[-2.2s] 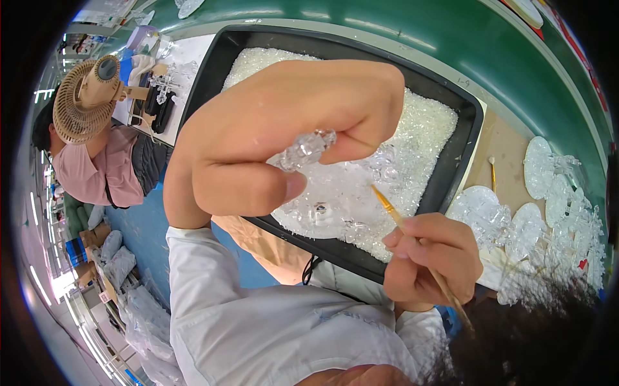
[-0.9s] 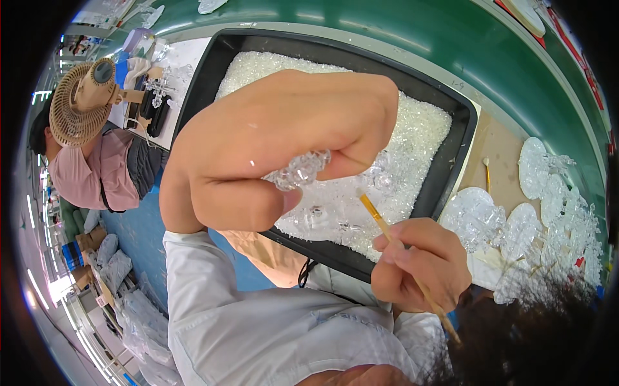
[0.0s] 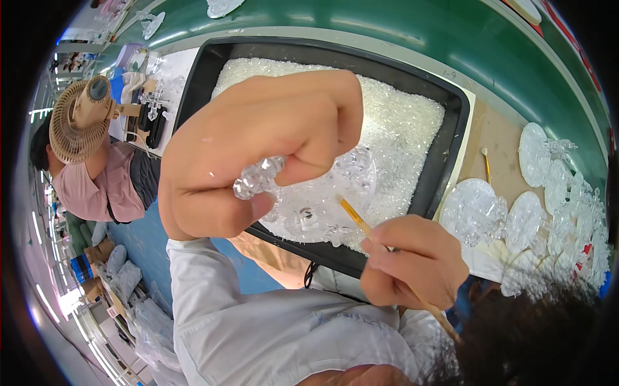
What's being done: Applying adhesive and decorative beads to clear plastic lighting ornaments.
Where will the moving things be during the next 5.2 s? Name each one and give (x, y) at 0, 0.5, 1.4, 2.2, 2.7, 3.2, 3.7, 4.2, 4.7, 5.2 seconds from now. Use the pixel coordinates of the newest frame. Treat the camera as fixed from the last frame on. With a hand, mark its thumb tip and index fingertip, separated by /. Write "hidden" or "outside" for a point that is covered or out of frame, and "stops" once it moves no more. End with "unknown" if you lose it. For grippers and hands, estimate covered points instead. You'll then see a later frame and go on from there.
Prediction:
small paintbrush with gold ferrule: (399, 267) (407, 266) (432, 263) (432, 253) (440, 244) (434, 231) (472, 270) (531, 303) (556, 305) (537, 72)
clear plastic cross ornament on round base: (311, 193) (310, 186) (302, 177) (283, 182) (284, 193) (295, 226) (298, 209) (574, 91) (588, 120) (588, 120)
left hand: (261, 213)/(261, 178) (253, 205)/(257, 173) (242, 200)/(233, 164) (205, 201)/(199, 179) (208, 210)/(202, 191) (185, 272)/(227, 230) (189, 218)/(193, 184) (519, 29)/(525, 15) (512, 27)/(512, 17) (367, 141)/(376, 113)
right hand: (375, 248)/(379, 251) (388, 254)/(389, 259) (399, 255)/(414, 252) (410, 243)/(426, 249) (407, 241)/(426, 241) (417, 230)/(426, 226) (477, 273)/(485, 266) (534, 296)/(535, 289) (563, 289)/(568, 269) (483, 18)/outside

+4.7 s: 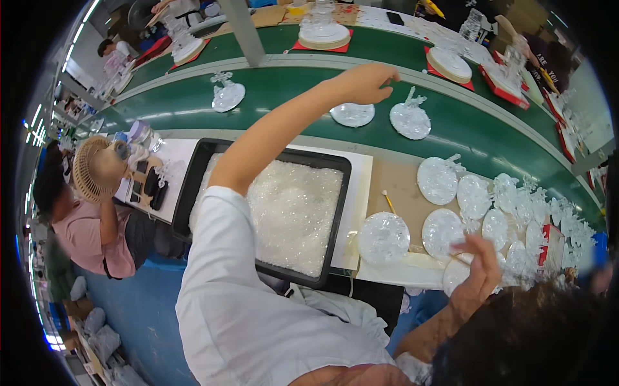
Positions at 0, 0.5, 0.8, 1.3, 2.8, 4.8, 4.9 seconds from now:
small paintbrush with gold ferrule: (474, 264) (407, 115) (378, 76) (289, 172) (320, 214) (377, 198) (418, 135)
clear plastic cross ornament on round base: (352, 112) (352, 112) (358, 116) (230, 223) (251, 212) (277, 163) (351, 129)
clear plastic cross ornament on round base: (227, 95) (227, 95) (227, 95) (227, 95) (227, 95) (227, 95) (273, 93)
left hand: (385, 91)/(388, 80) (296, 205)/(300, 185) (265, 234)/(275, 204) (252, 237)/(243, 197) (234, 186)/(246, 173) (190, 196)/(203, 188) (228, 201)/(229, 210)
right hand: (473, 250)/(467, 233) (376, 89)/(363, 68) (381, 83)/(377, 75) (289, 169)/(291, 163) (293, 207)/(288, 196) (332, 195)/(319, 194) (385, 144)/(376, 132)

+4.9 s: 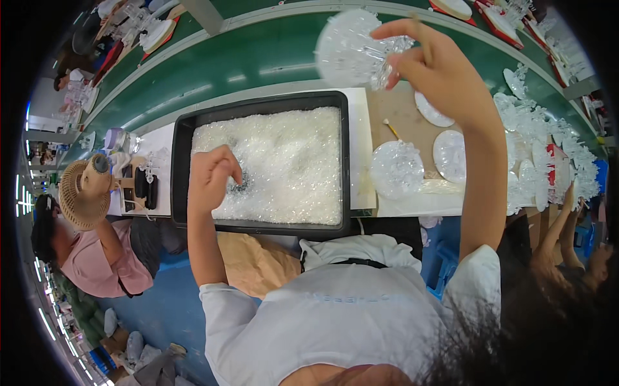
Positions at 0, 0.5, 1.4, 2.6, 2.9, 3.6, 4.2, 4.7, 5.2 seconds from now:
small paintbrush with gold ferrule: (426, 53) (380, 28) (296, 140) (318, 162) (297, 165) (330, 162) (304, 203) (307, 195) (307, 179)
clear plastic cross ornament on round base: (355, 50) (385, 92) stops
clear plastic cross ornament on round base: (257, 52) (380, 42) (275, 146) (294, 158) (292, 157) (272, 152) (245, 169) (245, 161) (240, 167)
left hand: (227, 163)/(230, 173) (260, 170)/(265, 144) (265, 213)/(258, 169) (290, 194)/(270, 158) (282, 204)/(267, 182) (235, 173)/(235, 150) (212, 178)/(227, 152) (218, 167)/(226, 149) (196, 164)/(213, 129)
right hand: (392, 65)/(378, 55) (378, 40)/(382, 39) (294, 128)/(290, 122) (318, 169)/(317, 151) (298, 171)/(310, 158) (296, 151)/(298, 166) (280, 178)/(272, 187) (280, 166)/(277, 179) (279, 164)/(277, 177)

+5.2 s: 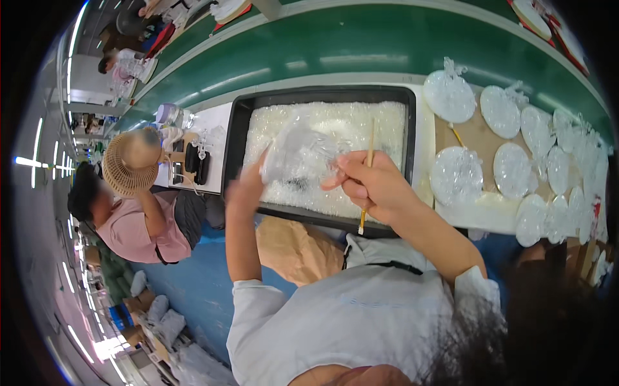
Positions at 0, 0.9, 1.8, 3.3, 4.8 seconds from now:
small paintbrush with gold ferrule: (368, 177) (352, 124) (387, 192) (375, 198) (400, 179)
clear plastic cross ornament on round base: (298, 154) (326, 127) (317, 113) (321, 118) (328, 132)
left hand: (254, 149)/(272, 115) (334, 145)/(341, 95) (313, 160)/(298, 133) (313, 165)/(293, 141) (308, 154)/(297, 130)
right hand: (340, 158)/(337, 171) (325, 133)/(337, 139) (369, 202)/(377, 186) (361, 200)/(365, 189) (384, 183)/(390, 176)

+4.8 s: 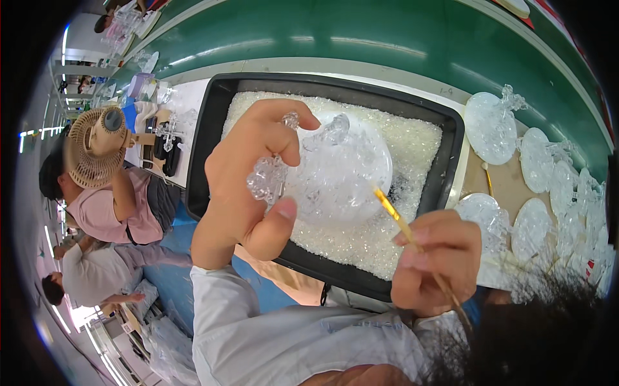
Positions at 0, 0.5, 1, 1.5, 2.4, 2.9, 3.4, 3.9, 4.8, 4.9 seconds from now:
small paintbrush with gold ferrule: (424, 259) (418, 252) (420, 262) (414, 268) (410, 264) (401, 269) (417, 272) (422, 274) (542, 306) (545, 297)
clear plastic cross ornament on round base: (334, 169) (331, 186) (332, 191) (330, 195) (331, 194) (327, 195) (324, 198) (322, 193) (488, 57) (488, 57)
left hand: (296, 203)/(283, 156) (293, 223)/(287, 183) (282, 240)/(276, 203) (273, 248)/(277, 211) (281, 248)/(276, 207) (282, 250)/(275, 212) (268, 243)/(263, 206) (260, 248)/(252, 207) (429, 6)/outside (485, 90)/(469, 49)
right hand: (400, 255)/(411, 255) (403, 238)/(404, 241) (401, 261)/(409, 259) (392, 270)/(398, 265) (391, 261)/(396, 264) (381, 260)/(389, 259) (395, 269)/(403, 272) (397, 262)/(406, 265) (544, 297)/(542, 300) (547, 285)/(546, 290)

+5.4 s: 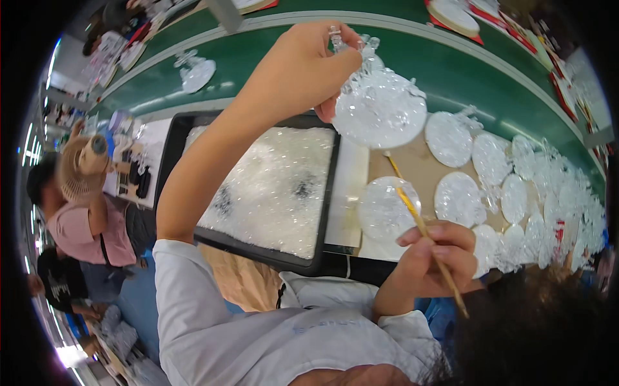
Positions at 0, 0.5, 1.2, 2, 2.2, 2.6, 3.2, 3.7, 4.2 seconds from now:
small paintbrush with gold ferrule: (431, 251) (298, 224) (294, 227) (304, 231) (307, 231) (306, 227) (307, 226) (322, 236) (536, 226)
clear plastic cross ornament on round base: (377, 104) (256, 145) (258, 149) (258, 143) (260, 141) (262, 143) (264, 144) (258, 134) (346, 107)
left hand: (357, 59)/(355, 56) (247, 105)/(237, 106) (253, 119)/(239, 110) (234, 116)/(232, 107) (233, 113)/(231, 104) (233, 114)/(228, 107) (227, 119)/(225, 106) (220, 118)/(221, 101) (343, 70)/(348, 43)
right hand: (418, 241)/(437, 247) (284, 215)/(284, 217) (284, 216)/(285, 216) (288, 230)/(291, 222) (296, 222)/(295, 222) (294, 215)/(294, 214) (293, 215)/(296, 214) (309, 234)/(316, 235) (544, 213)/(533, 176)

